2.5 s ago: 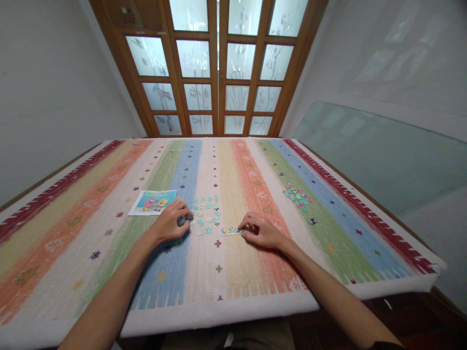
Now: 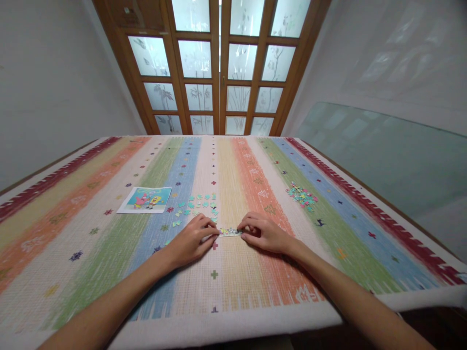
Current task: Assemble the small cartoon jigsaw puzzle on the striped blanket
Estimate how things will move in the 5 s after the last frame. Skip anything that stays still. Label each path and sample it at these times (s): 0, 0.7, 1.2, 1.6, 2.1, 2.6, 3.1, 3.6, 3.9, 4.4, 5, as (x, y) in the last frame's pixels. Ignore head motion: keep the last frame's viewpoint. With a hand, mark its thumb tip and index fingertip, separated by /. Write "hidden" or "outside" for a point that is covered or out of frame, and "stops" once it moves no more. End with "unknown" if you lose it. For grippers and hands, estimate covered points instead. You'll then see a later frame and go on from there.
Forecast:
left hand: (216, 238)/(223, 238) (217, 240)/(223, 240) (218, 240)/(224, 238) (187, 208)/(192, 204) (173, 204)/(178, 202) (180, 207)/(179, 208) (178, 206)/(179, 206) (177, 206)/(181, 205) (188, 227)/(191, 226) (191, 238)/(195, 237) (198, 235)/(199, 232)

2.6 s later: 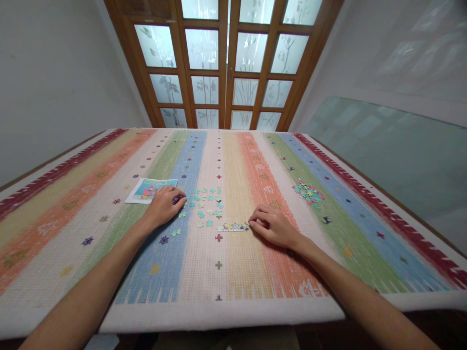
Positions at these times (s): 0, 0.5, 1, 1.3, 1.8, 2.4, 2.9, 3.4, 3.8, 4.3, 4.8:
pale green puzzle piece: (210, 212) (210, 212) (210, 212) (210, 212) (210, 212) (210, 212) (210, 211) (217, 218) (216, 226) stops
left hand: (185, 199)/(184, 200) (183, 198)/(184, 198) (183, 198)/(186, 197) (193, 219)/(196, 218) (196, 230)/(200, 228) (203, 226)/(204, 224) (208, 214)/(210, 213) (214, 221)/(219, 219) (218, 230)/(217, 226) (217, 230)/(213, 229) (217, 229)/(216, 230)

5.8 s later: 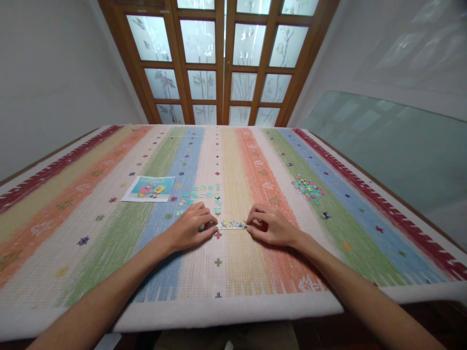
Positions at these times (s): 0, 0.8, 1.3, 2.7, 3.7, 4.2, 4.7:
green patterned puzzle piece: hidden (200, 204) (200, 204) (199, 203) (207, 204) (233, 225) (251, 216)
left hand: (217, 227)/(215, 230) (179, 193)/(184, 193) (174, 214)/(180, 201) (197, 204)/(201, 202) (203, 204)/(205, 203) (230, 228)/(232, 226) (224, 227)/(226, 222)
right hand: (250, 227)/(249, 229) (250, 226)/(250, 229) (251, 226)/(251, 229) (250, 226)/(250, 229) (249, 224)/(248, 225) (237, 236)/(236, 232) (252, 219)/(251, 218)

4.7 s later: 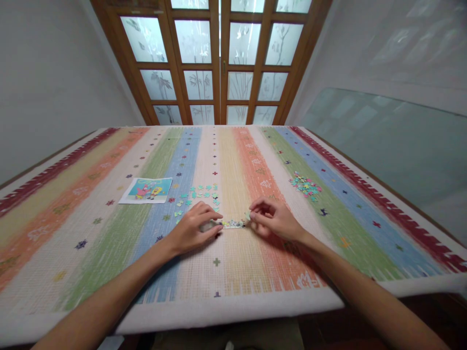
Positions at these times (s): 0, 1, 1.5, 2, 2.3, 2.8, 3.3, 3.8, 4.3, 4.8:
green patterned puzzle piece: (249, 215) (243, 224) (243, 226) stops
light green puzzle piece: hidden hidden hidden hidden (180, 204) (194, 204) (230, 234) (250, 224) stops
left hand: (221, 227)/(223, 221) (217, 227)/(218, 228) (218, 228)/(218, 230) (183, 204)/(189, 201) (179, 205)/(182, 204) (194, 207)/(192, 208) (228, 234)/(227, 233) (195, 229)/(196, 229) (196, 230)/(197, 229) (198, 232)/(196, 229)
right hand: (249, 218)/(249, 217) (247, 224)/(247, 227) (248, 229)/(247, 229) (250, 224)/(248, 223) (251, 224)/(249, 225) (245, 223)/(245, 223) (235, 234)/(229, 231) (254, 224)/(249, 225) stops

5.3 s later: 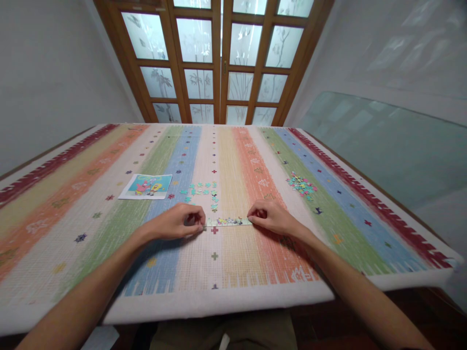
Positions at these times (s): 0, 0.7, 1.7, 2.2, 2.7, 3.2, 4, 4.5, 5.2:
pale green puzzle piece: (204, 225) (230, 227) (254, 219) (251, 225) stops
left hand: (202, 227)/(203, 229) (231, 234)/(229, 231) (218, 226)/(220, 226) (216, 228)/(214, 230) (172, 204)/(171, 205) (195, 214)/(195, 211) (175, 195)/(175, 193) (176, 220)/(170, 216) (184, 207)/(182, 207)
right hand: (251, 219)/(250, 222) (231, 233)/(232, 231) (255, 220)/(254, 223) (252, 225)/(252, 227) (251, 218)/(252, 222) stops

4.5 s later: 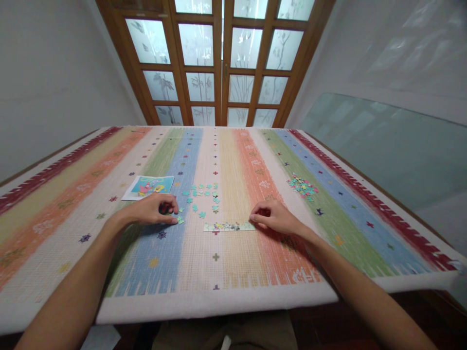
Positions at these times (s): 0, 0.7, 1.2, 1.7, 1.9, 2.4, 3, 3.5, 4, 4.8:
teal puzzle piece: hidden hidden hidden hidden hidden hidden hidden hidden (182, 193) (231, 224)
left hand: (178, 221)/(172, 217) (186, 208)/(184, 208) (193, 211)/(186, 212) (195, 210)/(196, 206) (200, 216)/(202, 212) (201, 211)/(200, 211) (202, 212)/(202, 214) (180, 196)/(185, 192) (182, 196)/(184, 195) (226, 223)/(221, 226)
right hand: (251, 219)/(252, 223) (251, 218)/(252, 223) (252, 219)/(252, 224) (251, 219)/(252, 224) (251, 220)/(252, 224) (250, 220)/(252, 224) (251, 218)/(252, 223) (251, 218)/(252, 222) (251, 218)/(252, 223) (236, 229)/(235, 227)

